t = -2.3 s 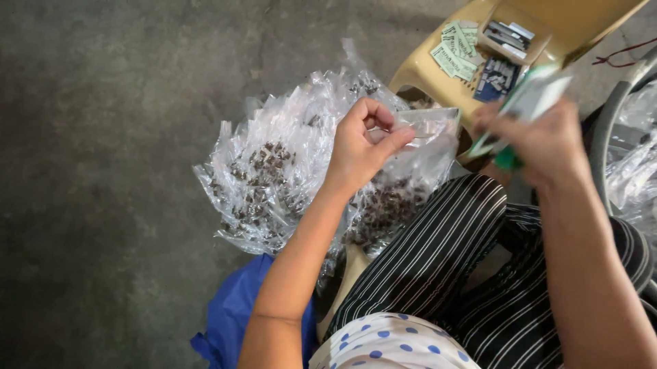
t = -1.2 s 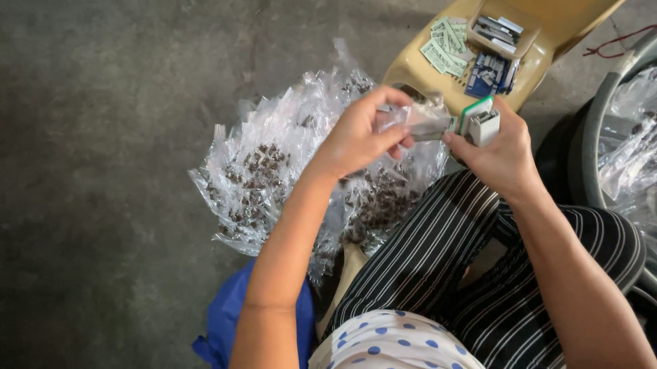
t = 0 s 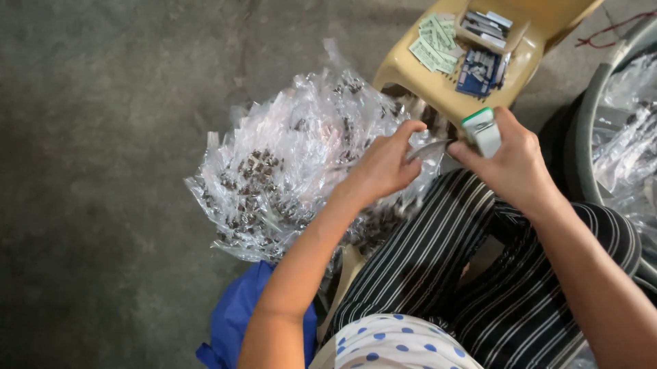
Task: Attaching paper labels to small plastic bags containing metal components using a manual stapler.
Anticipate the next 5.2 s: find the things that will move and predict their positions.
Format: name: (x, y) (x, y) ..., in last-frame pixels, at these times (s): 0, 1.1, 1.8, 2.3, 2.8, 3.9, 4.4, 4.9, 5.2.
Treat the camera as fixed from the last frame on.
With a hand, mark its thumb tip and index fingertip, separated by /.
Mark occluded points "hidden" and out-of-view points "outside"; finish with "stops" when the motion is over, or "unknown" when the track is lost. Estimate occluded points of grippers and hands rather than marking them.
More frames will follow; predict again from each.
green and white stapler: (483, 131) hidden (647, 109) outside outside hidden hidden (533, 142) (482, 126)
pale green paper label: hidden (421, 63) (421, 63) (421, 63) (427, 70) hidden hidden (508, 110) (422, 144)
small clear bag of metal parts: hidden hidden hidden hidden hidden hidden (317, 184) (336, 190) (341, 175)
left hand: (416, 167)/(425, 133) (407, 167)/(408, 157) (423, 156)/(423, 146) (393, 128)/(395, 118) (419, 67)/(403, 53) (318, 160)/(317, 164) (328, 193)/(323, 198) (327, 189)/(336, 195) (355, 142)/(339, 142)
right hand: (453, 149)/(476, 135) outside (643, 94)/outside (647, 129)/outside outside/(653, 159) unknown

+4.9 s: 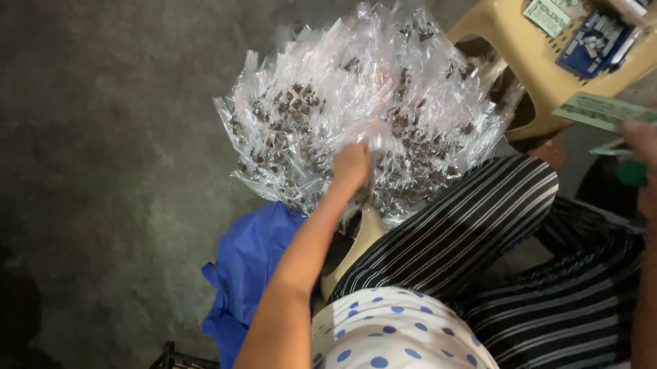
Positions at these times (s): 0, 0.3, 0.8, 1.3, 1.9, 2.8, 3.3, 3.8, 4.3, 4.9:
green and white stapler: (623, 156) (585, 126) (622, 116) (627, 113) (594, 74) (575, 102) (576, 111) (604, 108) (634, 114) (576, 41)
pale green paper label: (606, 111) (497, 129) (484, 107) (506, 114) (482, 138) (500, 104) (494, 113) (487, 90) (509, 111) (496, 101)
small clear bag of metal parts: (372, 154) (393, 143) (479, 152) (479, 164) (477, 173) (476, 136) (480, 146) (490, 155) (497, 168) (479, 170)
small clear bag of metal parts: hidden hidden hidden hidden hidden (353, 160) (378, 136) (457, 128) (467, 148) (462, 171)
left hand: (362, 150)/(370, 159) (421, 109)/(402, 105) (496, 136)/(494, 60) (489, 127)/(508, 105) (502, 151)/(492, 134) (365, 158)/(340, 164) (385, 103)/(381, 108) (463, 162)/(436, 124) (477, 156)/(489, 117) (476, 130)/(472, 121)
right hand: (627, 157)/(624, 125) (536, 135)/(575, 110) (533, 120)/(581, 95) (551, 94)/(586, 91) (581, 42)/(575, 61) (521, 99)/(555, 85) (521, 118)/(551, 100) (522, 97)/(575, 84) (534, 115)/(583, 98) (543, 13)/(530, 66)

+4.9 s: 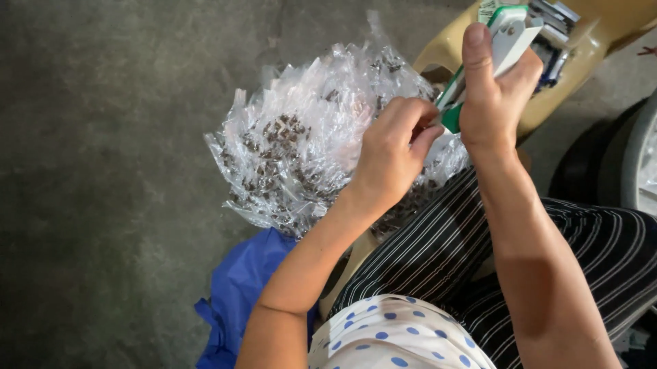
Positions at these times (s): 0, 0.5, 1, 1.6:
green and white stapler: (503, 49) (518, 93) (564, 101) (530, 119)
pale green paper label: (453, 104) (448, 102) (501, 87) (456, 117)
small clear bag of metal parts: (447, 159) (438, 141) (470, 111) (441, 145)
small clear bag of metal parts: (433, 162) (421, 133) (460, 103) (427, 139)
small clear bag of metal parts: hidden hidden (333, 151) (348, 107)
left hand: (440, 126)/(434, 117) (428, 114)/(436, 95) (336, 154)/(335, 160) (350, 75)/(341, 84)
right hand: (474, 29)/(474, 72) (471, 105)/(495, 86) (522, 100)/(560, 83) (483, 124)/(505, 116)

